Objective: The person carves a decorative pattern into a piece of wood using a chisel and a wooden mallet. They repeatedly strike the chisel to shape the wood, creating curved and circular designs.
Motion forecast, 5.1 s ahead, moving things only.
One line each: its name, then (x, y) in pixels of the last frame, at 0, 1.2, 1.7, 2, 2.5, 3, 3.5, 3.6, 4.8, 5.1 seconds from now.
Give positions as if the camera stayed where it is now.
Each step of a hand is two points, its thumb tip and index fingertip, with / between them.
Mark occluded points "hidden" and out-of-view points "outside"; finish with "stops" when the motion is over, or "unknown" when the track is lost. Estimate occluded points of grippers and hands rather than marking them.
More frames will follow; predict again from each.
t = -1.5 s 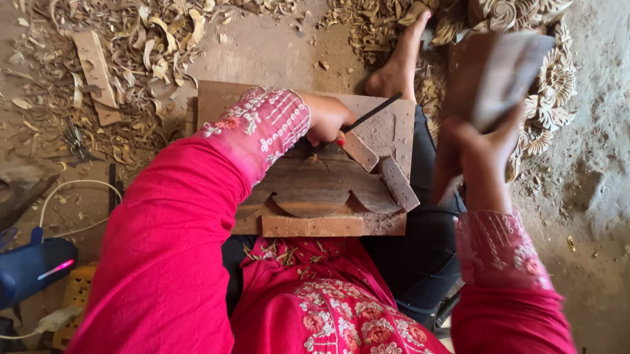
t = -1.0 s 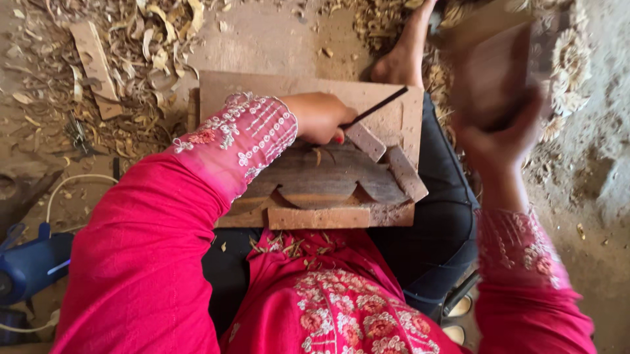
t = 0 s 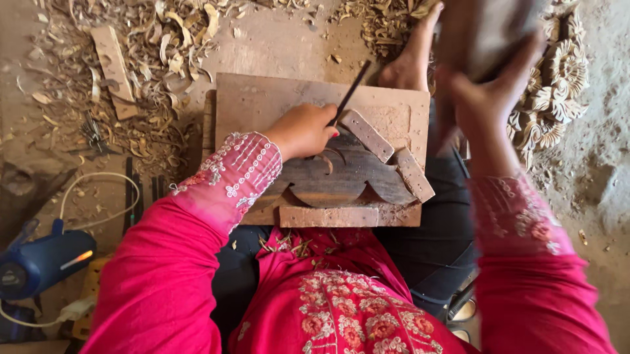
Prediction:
thin metal chisel: (345, 103) (314, 108) (295, 116) (288, 122) (281, 131) (277, 141) (280, 151) (271, 144) (240, 156) (300, 115)
wooden mallet: (482, 44) (388, 32) (322, 58) (301, 48) (264, 29) (265, 70) (267, 104) (225, 88) (417, 178) (415, 179)
left hand: (336, 133)/(328, 122) (320, 132)/(309, 128) (309, 136)/(301, 136) (307, 139)/(297, 140) (304, 142)/(296, 144) (300, 147)/(293, 150) (297, 148)/(295, 152) (296, 150)/(294, 151) (270, 144)/(269, 146) (321, 123)/(316, 123)
right hand: (448, 82)/(521, 31) (395, 79)/(407, 14) (343, 62)/(346, 12) unknown

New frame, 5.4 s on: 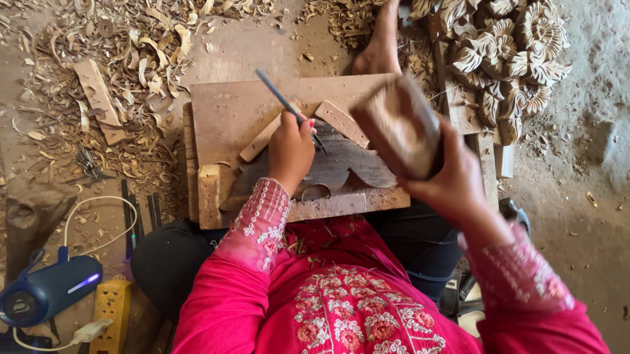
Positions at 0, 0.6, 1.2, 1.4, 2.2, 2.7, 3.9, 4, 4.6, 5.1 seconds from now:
thin metal chisel: (292, 109) (314, 95) (334, 98) (347, 109) (357, 116) (361, 124) (368, 143) (372, 151) (372, 156) (367, 164)
wooden mallet: (404, 133) (416, 17) (451, 3) (404, 47) (506, 45) (428, 101) (506, 127) (436, 151) (524, 148) (441, 182)
left hand: (309, 120)/(304, 119) (324, 119)/(318, 116) (339, 130)/(329, 121) (342, 133)/(334, 124) (337, 143)/(340, 138) (340, 147)/(343, 143) (342, 157)/(347, 155) (343, 157)/(349, 156) (345, 161)/(346, 160) (341, 165)/(345, 164)
right hand: (401, 178)/(437, 119) (384, 39)/outside (419, 34)/outside (416, 77)/(438, 9) (454, 90)/(515, 38) (434, 130)/(477, 79) (454, 165)/(505, 134) (442, 177)/(486, 141) (472, 182)/(502, 143) (446, 211)/(467, 157)

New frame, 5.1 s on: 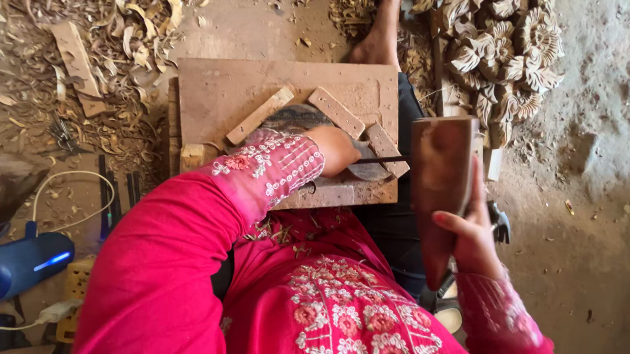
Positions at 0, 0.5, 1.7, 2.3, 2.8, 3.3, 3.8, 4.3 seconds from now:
thin metal chisel: (366, 161) (365, 168) (396, 152) (389, 144) (390, 149) (382, 160) (373, 173) (366, 180)
wooden mallet: (443, 187) (440, 194) (480, 198) (535, 176) (514, 167) (474, 187) (547, 233) (436, 223)
left hand: (340, 160)/(344, 159) (337, 164)/(336, 162) (426, 147)/(418, 150) (423, 137)/(412, 141) (420, 139)/(406, 150) (414, 160)/(397, 165) (405, 184)/(389, 184) (397, 199)/(378, 195)
right hand: (446, 217)/(471, 162) (420, 233)/(442, 180) (450, 223)/(519, 198) (503, 204)/(557, 170) (484, 196)/(522, 140) (477, 225)/(515, 180) (475, 256)/(476, 219) (426, 267)/(470, 225)

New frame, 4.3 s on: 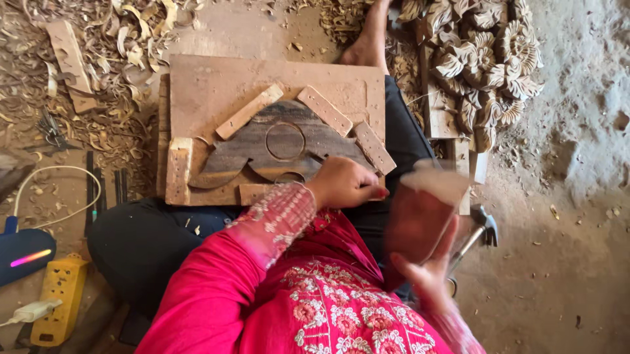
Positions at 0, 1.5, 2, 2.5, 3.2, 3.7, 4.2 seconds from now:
thin metal chisel: (354, 179) (322, 165) (279, 156) (203, 65) (255, 126) (294, 70) (368, 101)
wooden mallet: (421, 221) (398, 182) (377, 180) (379, 180) (383, 187) (378, 181) (376, 182)
left hand: (384, 197)/(366, 195) (347, 188)/(336, 185) (278, 149)/(281, 150) (201, 56)/(197, 48) (260, 127)/(257, 116) (314, 100)/(312, 99) (344, 110)/(354, 108)
right hand: (411, 265)/(456, 223) (384, 214)/(425, 167) (367, 213)/(398, 165) (365, 216)/(399, 165) (409, 173)/(445, 145) (364, 217)/(407, 177) (363, 220)/(402, 177)

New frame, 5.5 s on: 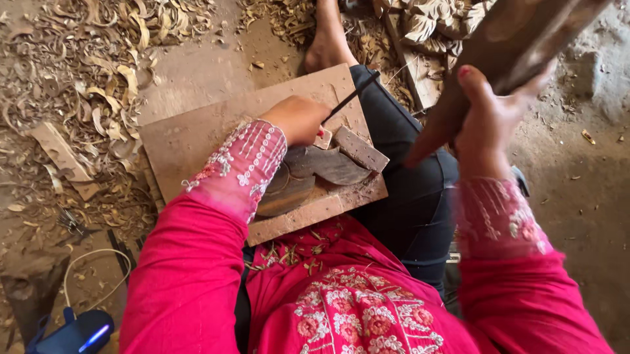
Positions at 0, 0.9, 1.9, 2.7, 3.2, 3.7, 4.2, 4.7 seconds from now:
thin metal chisel: (337, 108) (321, 101) (310, 113) (334, 103) (362, 94) (372, 95) (373, 104) (382, 116)
wooden mallet: (502, 59) (463, 29) (415, 41) (477, 162) (478, 162) (460, 53) (516, 30) (455, 88)
left hand: (315, 131)/(320, 125) (316, 133)/(308, 120) (308, 141)/(299, 133) (347, 129)/(342, 126) (360, 121)/(351, 115) (356, 127)/(354, 120) (352, 129)/(358, 124) (361, 140)/(363, 133)
right hand: (448, 92)/(503, 46) (418, 67)/(467, 4) (395, 93)/(449, 22) (450, 191)/(509, 155) (452, 191)/(510, 156) (460, 88)/(505, 34) (484, 81)/(550, 22) (468, 119)/(516, 64)

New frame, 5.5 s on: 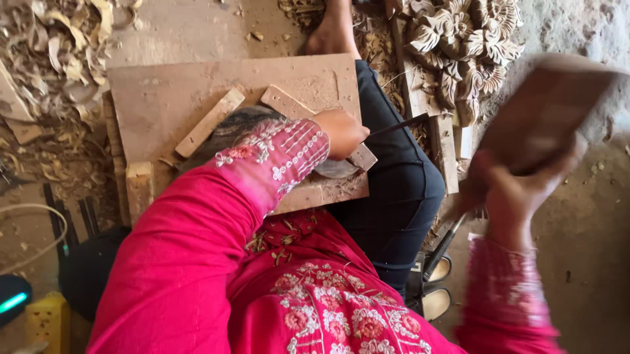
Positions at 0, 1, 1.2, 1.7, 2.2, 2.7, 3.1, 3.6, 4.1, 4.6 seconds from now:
thin metal chisel: (380, 132) (373, 137) (375, 143) (311, 107) (300, 158) (200, 78) (234, 148) (246, 153) (257, 159) (251, 133)
wooden mallet: (532, 128) (506, 151) (480, 149) (493, 175) (460, 184) (465, 183) (460, 180) (461, 180) (415, 146) (228, 76)
left hand: (355, 140)/(356, 140) (342, 147)/(345, 146) (339, 152)/(348, 149) (310, 114)/(318, 110) (304, 162)/(295, 161) (220, 100)/(204, 97) (262, 145)/(256, 144) (273, 146)/(262, 143) (282, 143)/(272, 145) (277, 135)/(269, 136)
right hand: (480, 163)/(543, 137) (449, 173)/(521, 148) (438, 181)/(502, 147) (453, 198)/(518, 171) (434, 210)/(493, 183) (435, 207)/(495, 181) (428, 208)/(496, 180) (427, 206)/(494, 183) (393, 187)/(452, 140) (280, 108)/(272, 22)

